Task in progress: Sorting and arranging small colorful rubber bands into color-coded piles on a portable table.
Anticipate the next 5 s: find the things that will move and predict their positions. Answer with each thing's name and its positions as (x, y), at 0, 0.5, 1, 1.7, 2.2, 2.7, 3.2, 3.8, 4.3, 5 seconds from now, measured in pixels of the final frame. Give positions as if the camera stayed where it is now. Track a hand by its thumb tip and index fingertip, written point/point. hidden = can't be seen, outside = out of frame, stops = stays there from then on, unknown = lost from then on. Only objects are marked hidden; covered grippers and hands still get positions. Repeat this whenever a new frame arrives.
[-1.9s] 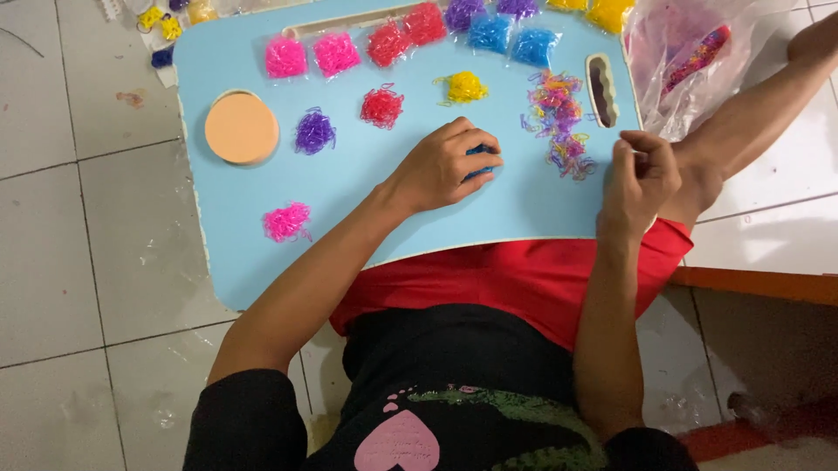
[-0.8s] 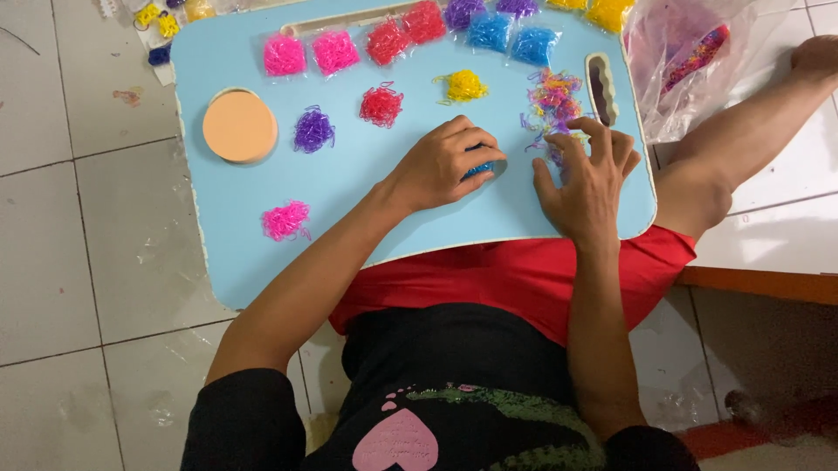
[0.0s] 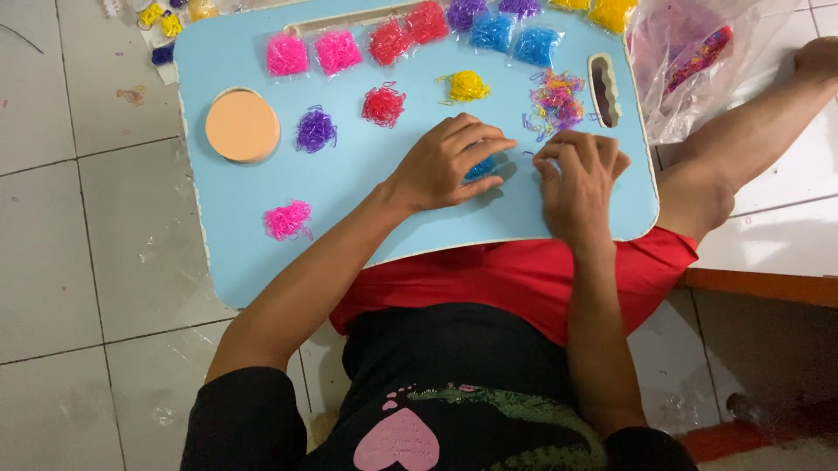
small purple rubber band: hidden hidden hidden hidden (498, 159) (315, 106) hidden hidden hidden hidden
left hand: (501, 174)/(508, 147) (455, 109)/(455, 108) (295, 197)/(293, 198) (454, 188)/(458, 165) (488, 161)/(493, 163) (308, 113)/(307, 106) (477, 131)/(475, 127) (480, 135)/(478, 128) stops
right hand: (536, 154)/(536, 161) (503, 155)/(511, 129) (555, 138)/(541, 126) (542, 152)/(539, 149) (502, 157)/(506, 145) (558, 137)/(559, 116) (563, 146)/(566, 126) (585, 58)/(581, 50) (609, 74)/(597, 63) (585, 83)/(579, 74)

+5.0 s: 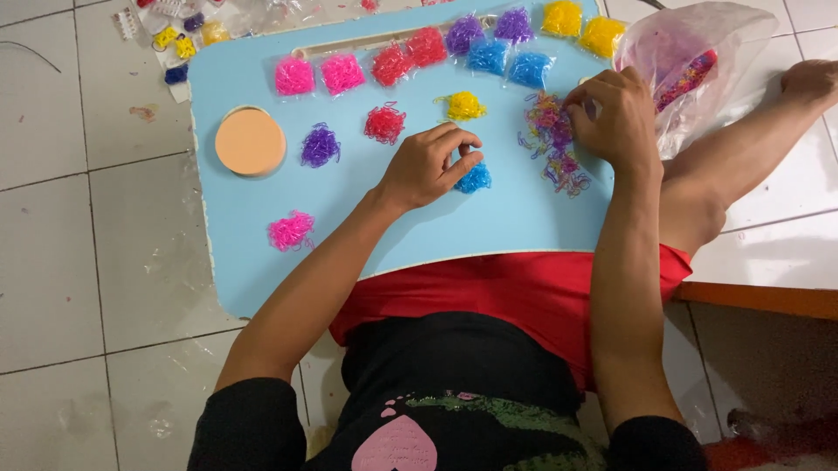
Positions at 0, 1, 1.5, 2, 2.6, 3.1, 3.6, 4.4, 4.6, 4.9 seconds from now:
small red rubber band: hidden hidden hidden hidden (544, 93) (470, 130) (384, 105) hidden hidden hidden
left hand: (479, 157)/(475, 148) (477, 158)/(473, 148) (477, 157)/(474, 149) (477, 157)/(474, 149) (478, 158)/(475, 147) (470, 141)/(470, 139) (372, 101)/(372, 110) (421, 113)/(423, 109) (441, 129)/(441, 122) (440, 133)/(440, 128)
right hand: (575, 107)/(569, 99) (551, 84)/(547, 82) (549, 89)/(552, 90) (546, 101)/(545, 87) (550, 93)/(552, 85) (475, 127)/(474, 125) (563, 99)/(563, 92) (525, 95)/(532, 93) (503, 94)/(506, 95) (537, 87)/(526, 85)

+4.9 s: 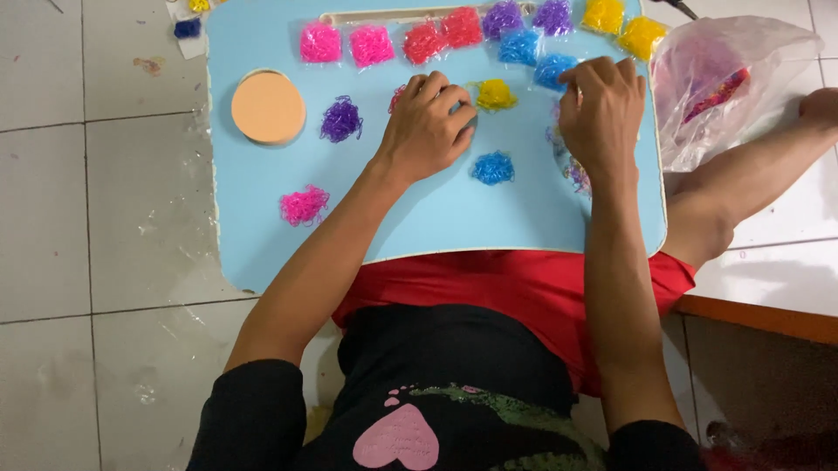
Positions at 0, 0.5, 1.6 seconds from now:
clear packet of blue rubber bands: (557, 72) (557, 46) (557, 46)
right hand: (574, 83)/(563, 80) (598, 95)/(576, 78) (595, 101)/(573, 93)

